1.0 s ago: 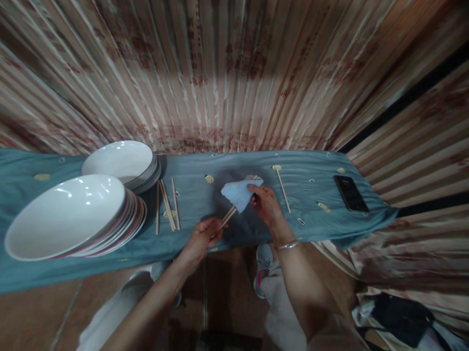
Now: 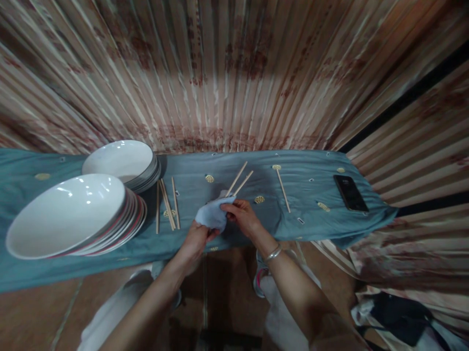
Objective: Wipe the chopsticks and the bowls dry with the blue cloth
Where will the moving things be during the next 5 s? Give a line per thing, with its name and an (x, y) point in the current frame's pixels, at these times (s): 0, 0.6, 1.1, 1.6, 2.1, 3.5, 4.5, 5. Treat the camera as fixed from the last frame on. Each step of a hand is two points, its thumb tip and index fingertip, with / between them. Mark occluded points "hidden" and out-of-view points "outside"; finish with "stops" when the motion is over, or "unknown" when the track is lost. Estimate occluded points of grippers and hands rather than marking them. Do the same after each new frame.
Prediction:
light blue cloth: (213, 214) (250, 188) (218, 212) (215, 214) (244, 191) (215, 214) (217, 213) (232, 199)
pair of wooden chopsticks: (232, 194) (242, 204) (235, 192) (234, 194) (235, 206) (233, 193) (234, 193) (229, 209)
left hand: (220, 219)/(217, 222) (228, 220)/(229, 231) (222, 219)/(220, 228) (217, 223)/(216, 226) (224, 219)/(223, 226) (218, 221)/(214, 227) (219, 220)/(214, 228) (221, 218)/(221, 228)
right hand: (220, 206)/(223, 208) (260, 183)/(264, 189) (226, 204)/(229, 207) (222, 206)/(225, 208) (252, 185)/(259, 192) (222, 206)/(225, 208) (223, 205)/(228, 208) (239, 192)/(246, 199)

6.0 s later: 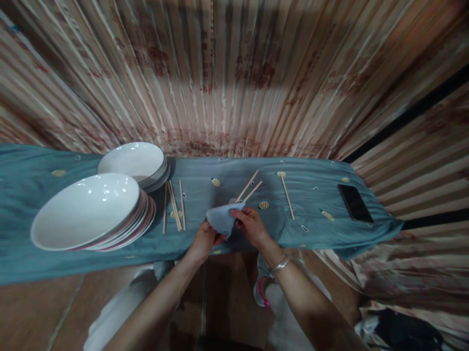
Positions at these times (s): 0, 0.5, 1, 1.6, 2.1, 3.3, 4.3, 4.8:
light blue cloth: (222, 218) (222, 218) (243, 202) (240, 204) (219, 220) (227, 214) (243, 202) (256, 195)
pair of wooden chopsticks: (240, 200) (241, 200) (239, 211) (243, 205) (238, 201) (244, 198) (240, 211) (247, 210)
right hand: (229, 211)/(231, 215) (230, 210)/(232, 213) (251, 195)/(259, 202) (248, 197)/(255, 205) (226, 213)/(229, 215) (234, 207)/(238, 212) (252, 195)/(257, 202) (264, 190)/(269, 197)

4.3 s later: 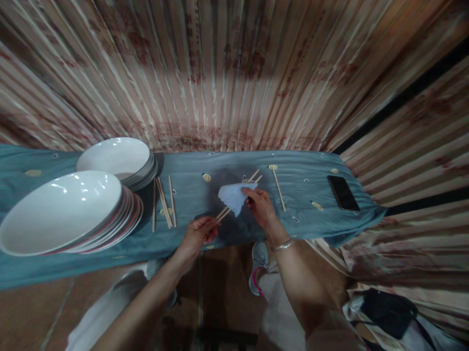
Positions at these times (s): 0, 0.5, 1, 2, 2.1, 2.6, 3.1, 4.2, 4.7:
light blue cloth: (234, 197) (246, 189) (216, 211) (228, 201) (222, 206) (221, 210) (216, 253) (211, 259) (210, 262)
pair of wooden chopsticks: (231, 206) (238, 205) (234, 193) (232, 201) (234, 193) (235, 191) (211, 213) (205, 215) (203, 216)
left hand: (221, 219)/(220, 226) (222, 221)/(220, 229) (218, 222)/(214, 226) (220, 218)/(218, 228) (219, 218)/(217, 227) (217, 222)/(216, 225) (214, 216)/(214, 212) (212, 214)/(208, 221) (209, 212)/(200, 222)
right hand: (242, 189)/(248, 196) (254, 183)/(260, 191) (223, 204)/(227, 207) (235, 193)/(241, 200) (229, 198)/(234, 203) (227, 202)/(230, 205) (217, 239)/(220, 240) (211, 243)/(216, 244) (208, 248)/(214, 248)

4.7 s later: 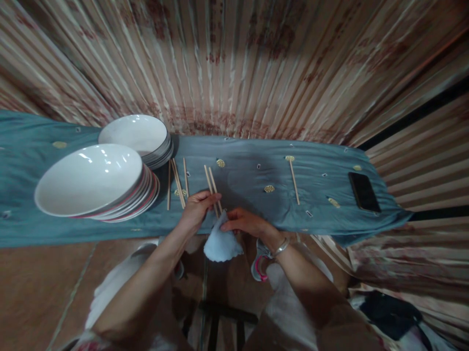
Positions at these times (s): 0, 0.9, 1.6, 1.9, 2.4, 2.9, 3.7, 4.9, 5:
light blue cloth: (221, 243) (223, 240) (247, 222) (253, 229) (249, 225) (252, 208) (302, 203) (312, 197) (302, 196)
pair of wooden chopsticks: (217, 199) (218, 198) (209, 194) (222, 199) (236, 200) (238, 193) (301, 178) (297, 182) (297, 182)
left hand: (223, 195)/(213, 204) (225, 196)/(216, 205) (214, 186)/(208, 191) (228, 191)/(221, 197) (241, 193)/(235, 201) (246, 192)/(241, 197) (250, 195)/(243, 190) (251, 204)/(250, 196) (242, 200)/(244, 193)
right hand: (220, 230)/(225, 231) (222, 226)/(226, 227) (245, 218)/(241, 219) (234, 211)/(231, 213) (233, 212)/(235, 214) (240, 208)/(243, 208) (300, 185)/(300, 191) (308, 181)/(309, 186) (302, 177)/(299, 181)

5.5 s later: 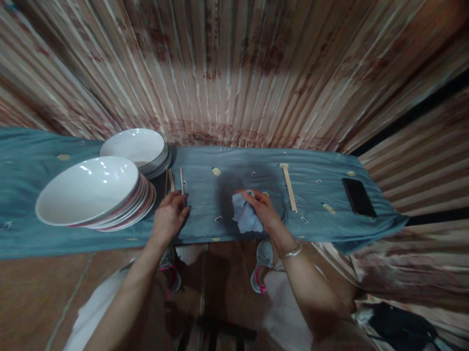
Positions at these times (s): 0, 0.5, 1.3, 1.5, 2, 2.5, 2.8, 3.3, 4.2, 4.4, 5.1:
light blue cloth: (246, 213) (244, 208) (253, 198) (250, 203) (245, 201) (230, 191) (231, 203) (215, 203) (218, 199) (227, 192) (229, 193)
pair of wooden chopsticks: (180, 185) (182, 190) (193, 191) (198, 191) (202, 180) (232, 177) (220, 175) (225, 179) (234, 182) (236, 182) (235, 186)
left hand: (187, 207)/(187, 198) (186, 207)/(181, 196) (188, 206)/(188, 199) (189, 206)/(191, 203) (191, 200)/(194, 198) (229, 207)/(228, 207) (223, 201)/(222, 204) (222, 204)/(222, 206) unknown
right hand: (242, 192)/(238, 194) (250, 188)/(242, 192) (262, 184)/(253, 187) (261, 182)/(249, 191) (260, 183)/(241, 187) (236, 192)/(235, 198) (234, 184)/(229, 199) (218, 199)/(218, 200) (225, 193)/(227, 194) (235, 188)/(237, 189) (237, 189)/(239, 191)

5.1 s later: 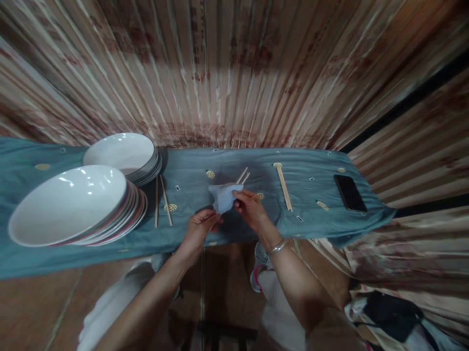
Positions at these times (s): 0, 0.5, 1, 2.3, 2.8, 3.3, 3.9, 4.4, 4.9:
light blue cloth: (224, 197) (227, 193) (240, 186) (218, 203) (245, 184) (232, 193) (215, 207) (240, 187) (240, 188)
pair of wooden chopsticks: (229, 194) (232, 195) (231, 203) (231, 191) (236, 202) (235, 196) (229, 193) (234, 201) (235, 202)
right hand: (232, 193)/(234, 194) (234, 192)/(235, 192) (249, 184)/(251, 185) (226, 199)/(228, 199) (254, 182)/(257, 184) (239, 190)/(242, 192) (223, 202)/(224, 202) (247, 185)/(251, 186) (248, 186)/(251, 187)

